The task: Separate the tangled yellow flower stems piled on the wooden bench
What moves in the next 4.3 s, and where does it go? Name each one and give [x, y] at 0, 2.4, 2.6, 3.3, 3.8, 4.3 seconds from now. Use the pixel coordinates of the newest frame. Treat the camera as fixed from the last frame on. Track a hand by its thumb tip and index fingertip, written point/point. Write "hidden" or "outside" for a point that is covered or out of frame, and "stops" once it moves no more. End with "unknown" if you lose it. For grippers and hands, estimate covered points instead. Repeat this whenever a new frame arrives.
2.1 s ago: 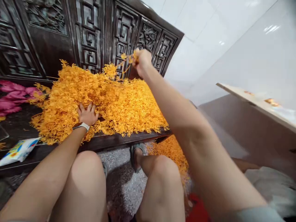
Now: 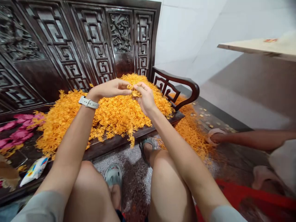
tangled yellow flower stem: [133, 91] [107, 73] [101, 71] [121, 82] [115, 77] [106, 85]
left hand: [132, 92]/[128, 95] [108, 70]/[104, 72] [104, 68]/[101, 71] [126, 84]/[122, 87] [118, 74]/[115, 82] [106, 78]/[108, 80]
right hand: [133, 87]/[136, 90] [130, 76]/[136, 93] [143, 77]/[136, 81] unknown

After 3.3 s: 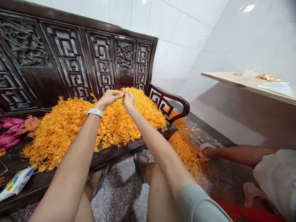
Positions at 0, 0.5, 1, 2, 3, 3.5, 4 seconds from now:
tangled yellow flower stem: [123, 94] [118, 89] [108, 94] [110, 93] [114, 84] [98, 84] [107, 74]
left hand: [127, 96]/[123, 98] [120, 87]/[117, 93] [108, 88]/[110, 90] [106, 82]/[113, 87] [116, 84]/[115, 84] [96, 73]/[94, 77] [113, 70]/[106, 66]

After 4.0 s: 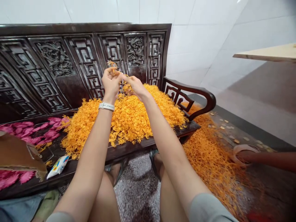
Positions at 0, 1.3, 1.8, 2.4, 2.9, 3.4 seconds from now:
tangled yellow flower stem: [118, 74] [129, 80] [135, 81] [131, 75] [133, 81] [125, 80]
left hand: [123, 69]/[117, 66] [125, 78]/[123, 81] [134, 81]/[133, 84] [134, 77]/[127, 87] [136, 83]/[133, 86] [124, 73]/[124, 82]
right hand: [121, 75]/[125, 81] [132, 73]/[130, 79] [143, 75]/[135, 77] [133, 70]/[129, 79] [137, 75]/[135, 86] [136, 72]/[135, 82]

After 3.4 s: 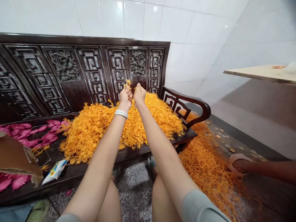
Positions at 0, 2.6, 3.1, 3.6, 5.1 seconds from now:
tangled yellow flower stem: [129, 88] [134, 86] [121, 89] [132, 76] hidden

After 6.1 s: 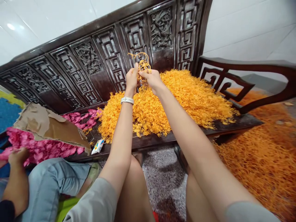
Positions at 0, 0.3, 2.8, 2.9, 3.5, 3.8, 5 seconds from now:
tangled yellow flower stem: [142, 67] [143, 66] [152, 69] [155, 67] [171, 54] [169, 60] [152, 67]
left hand: [135, 60]/[137, 71] [131, 59]/[137, 72] [142, 78]/[142, 81] unknown

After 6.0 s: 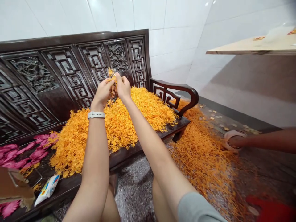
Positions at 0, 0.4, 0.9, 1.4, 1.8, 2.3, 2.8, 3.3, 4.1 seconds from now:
tangled yellow flower stem: [112, 80] [118, 81] [120, 82] [118, 85] [117, 84] [105, 93] [98, 103] [113, 83] [118, 92]
left hand: [115, 77]/[115, 82] [125, 83]/[121, 84] [123, 81]/[120, 83] [115, 73]/[119, 80] [115, 72]/[116, 80] [95, 78]/[96, 80] [71, 73]/[79, 78] [114, 81]/[109, 86] [111, 76]/[111, 86]

